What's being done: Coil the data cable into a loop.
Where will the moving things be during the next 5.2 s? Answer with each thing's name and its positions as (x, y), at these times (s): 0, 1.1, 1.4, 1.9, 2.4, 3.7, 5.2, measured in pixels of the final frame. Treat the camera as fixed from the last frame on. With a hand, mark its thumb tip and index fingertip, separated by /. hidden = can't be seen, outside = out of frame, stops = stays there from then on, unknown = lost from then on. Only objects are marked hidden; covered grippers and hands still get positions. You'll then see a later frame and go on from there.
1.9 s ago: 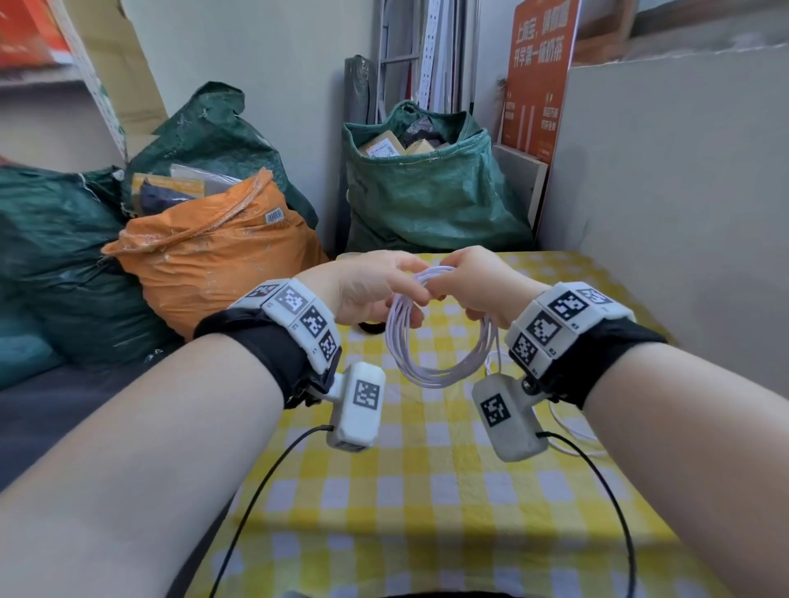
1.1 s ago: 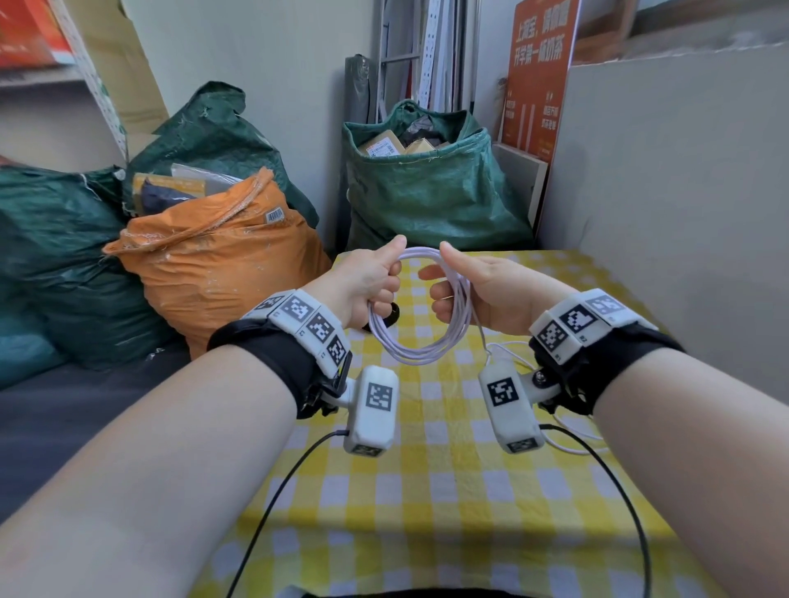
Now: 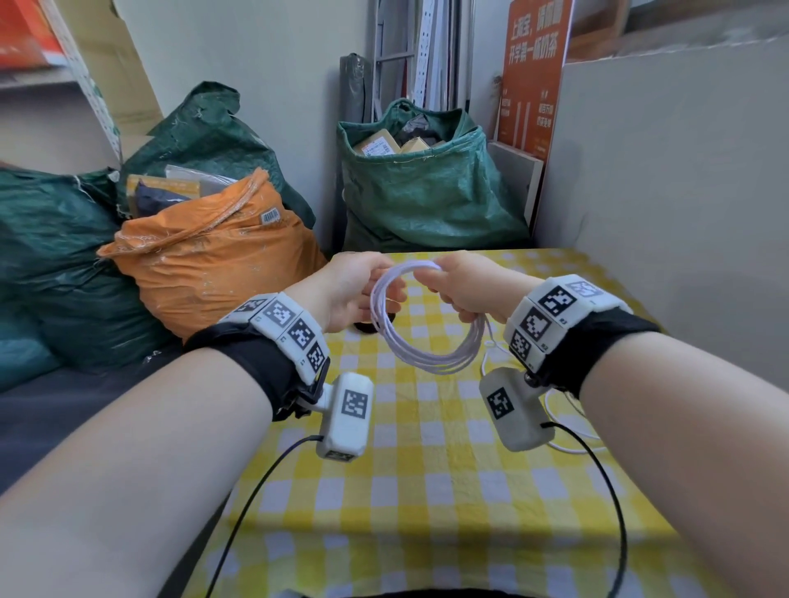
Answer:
white data cable: (427, 317) (413, 292) (420, 295) (412, 308) (409, 271) (405, 282) (402, 318)
left hand: (395, 266)/(406, 286) (379, 228)/(386, 266) (382, 243)/(395, 283) (413, 233)/(382, 267) (373, 222)/(365, 260) (386, 220)/(368, 258) (405, 240)/(397, 275)
right hand: (414, 270)/(432, 294) (429, 260)/(428, 278) (433, 253)/(435, 264) (417, 269)/(421, 280) (426, 243)/(434, 260) (422, 268)/(437, 280) (400, 270)/(405, 281)

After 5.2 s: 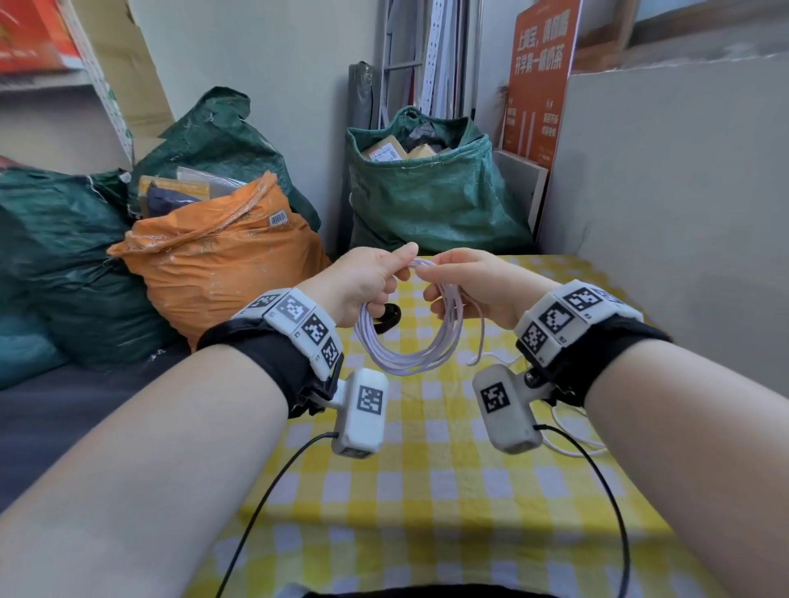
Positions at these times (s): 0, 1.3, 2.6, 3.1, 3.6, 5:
white data cable: (411, 317) (423, 309) (440, 289) (433, 304) (430, 325) (430, 318)
left hand: (415, 241)/(406, 275) (422, 243)/(403, 280) (434, 240)/(421, 254) (412, 272)/(407, 285) (412, 292)/(424, 287) (421, 279)/(412, 294)
right hand: (410, 269)/(414, 281) (424, 277)/(451, 291) (437, 271)/(445, 290) (441, 263)/(451, 283) (427, 296)/(437, 294) (432, 304)/(447, 296)

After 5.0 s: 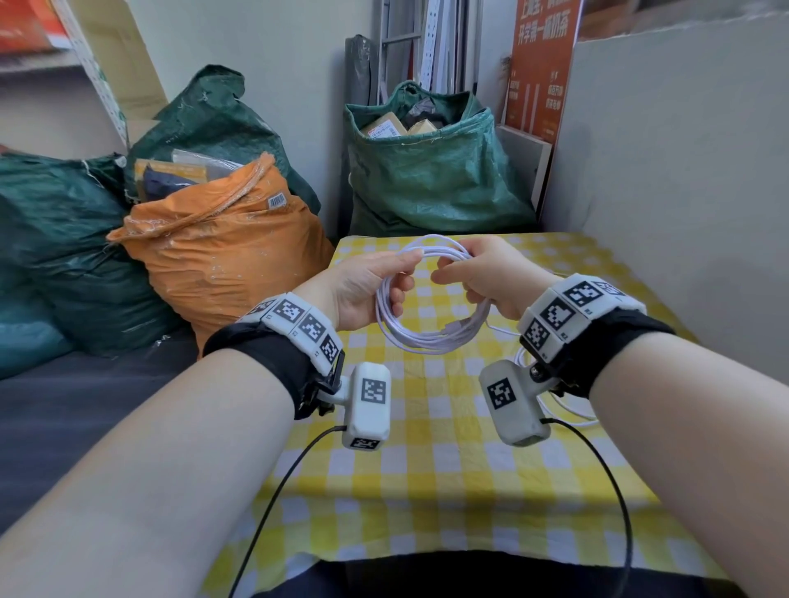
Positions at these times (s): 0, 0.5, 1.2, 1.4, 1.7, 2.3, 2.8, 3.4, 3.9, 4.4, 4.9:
white data cable: (432, 295) (428, 278) (431, 311) (430, 313) (431, 319) (420, 311) (417, 275) (429, 330) (429, 333) (421, 321) (425, 309)
left hand: (422, 256)/(413, 271) (408, 241)/(399, 253) (410, 255)/(425, 281) (414, 261)/(411, 283) (415, 256)/(419, 291) (407, 250)/(395, 278) (384, 238)/(374, 261) (442, 275)/(429, 294) (436, 302)/(439, 303) (429, 289)/(433, 290) (426, 270)/(424, 272)
right hand: (433, 281)/(448, 273) (445, 256)/(444, 261) (435, 275)/(441, 277) (431, 275)/(437, 279) (423, 278)/(436, 283) (432, 239)/(424, 275) (434, 250)/(443, 267) (416, 326)/(416, 266) (423, 330)/(407, 256) (423, 304)/(425, 293) (425, 276)/(430, 285)

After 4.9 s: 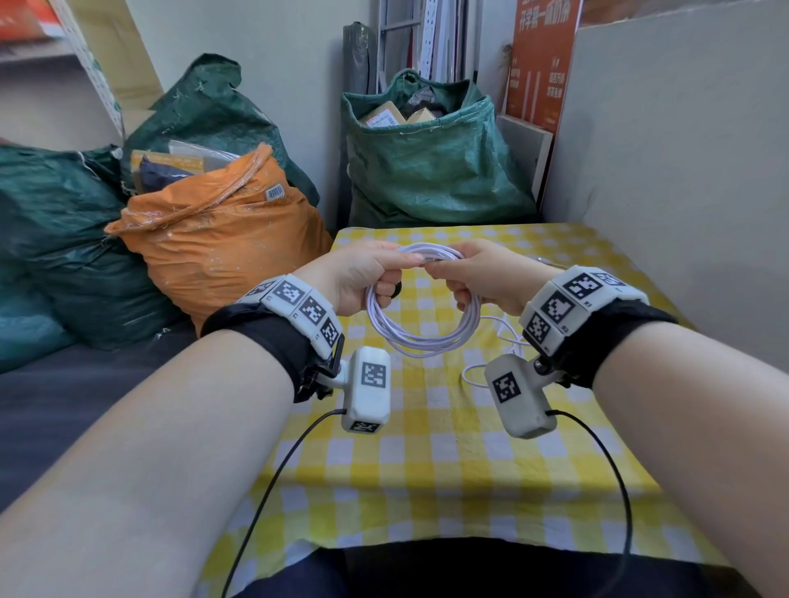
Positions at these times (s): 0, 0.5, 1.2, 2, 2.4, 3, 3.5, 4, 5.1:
white data cable: (423, 300) (424, 296) (419, 329) (413, 379) (419, 381) (416, 376) (409, 306) (413, 273) (410, 238)
left hand: (423, 259)/(422, 262) (412, 266)/(413, 277) (420, 306)/(423, 304) (398, 352)/(396, 359) (404, 357)/(399, 368) (412, 322)/(396, 345) (368, 265)/(369, 297) (399, 229)/(397, 252) (377, 226)/(386, 238)
right hand: (422, 266)/(428, 275) (429, 267)/(433, 275) (423, 295)/(423, 284) (419, 350)/(426, 357) (423, 352)/(432, 357) (412, 340)/(417, 345) (429, 265)/(421, 285) (411, 233)/(414, 252) (428, 222)/(426, 236)

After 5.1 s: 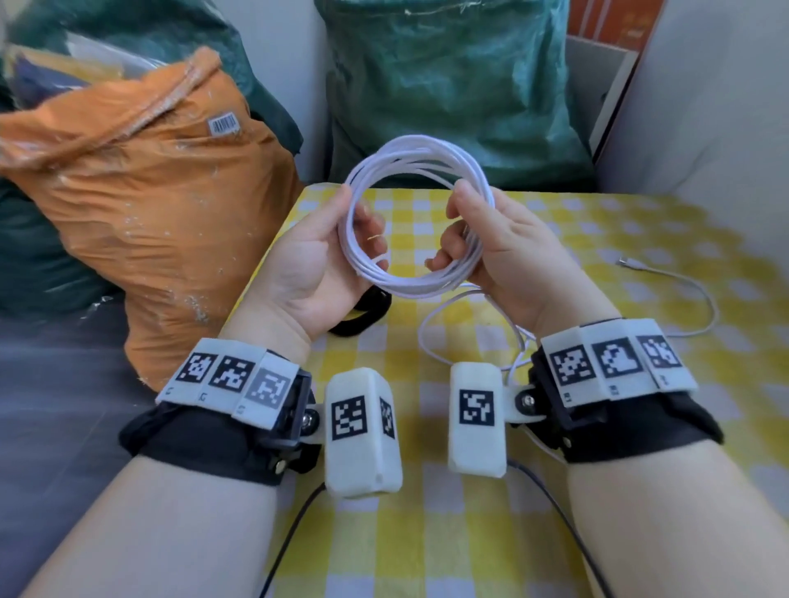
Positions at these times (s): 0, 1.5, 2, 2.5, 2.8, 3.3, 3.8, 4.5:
white data cable: (415, 217) (399, 275) (393, 291) (373, 255) (375, 249) (383, 264) (394, 286) (406, 253)
left hand: (351, 187)/(365, 216) (408, 219)/(405, 212) (416, 200)/(380, 256) (360, 163)/(344, 223) (361, 160)/(344, 220) (380, 174)/(360, 232) (407, 182)/(371, 243) (376, 175)/(382, 224)
right hand: (455, 186)/(448, 217) (413, 230)/(427, 254) (395, 262)/(408, 249) (438, 267)/(450, 257) (490, 201)/(477, 205) (503, 226)/(488, 212) (377, 194)/(380, 185) (426, 200)/(436, 225)

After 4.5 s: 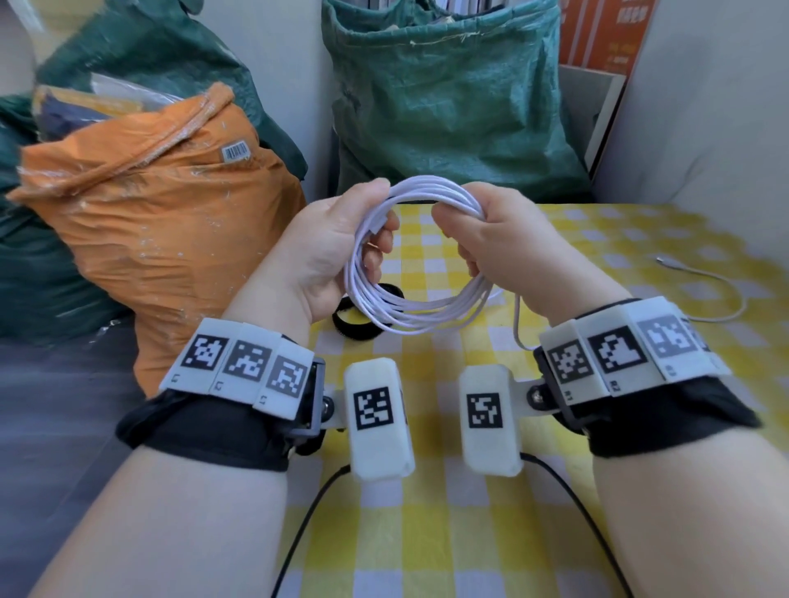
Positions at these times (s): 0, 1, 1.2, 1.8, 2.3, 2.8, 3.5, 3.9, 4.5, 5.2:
white data cable: (419, 255) (393, 267) (383, 257) (380, 256) (404, 280) (411, 251) (399, 286) (362, 245) (349, 226) (396, 266)
left hand: (390, 183)/(397, 228) (389, 203)/(358, 229) (370, 194)/(345, 219) (372, 197)/(343, 220) (409, 213)/(395, 245) (382, 189)/(374, 225) (400, 195)/(368, 239) (327, 166)/(313, 213) (287, 153)/(291, 205) (379, 180)/(355, 226)
right hand: (437, 205)/(447, 228) (440, 203)/(447, 245) (463, 224)/(438, 245) (474, 208)/(469, 236) (401, 212)/(416, 246) (431, 216)/(443, 245) (399, 233)/(437, 259) (458, 224)/(421, 221) (468, 248)/(456, 237) (444, 164)/(441, 189)

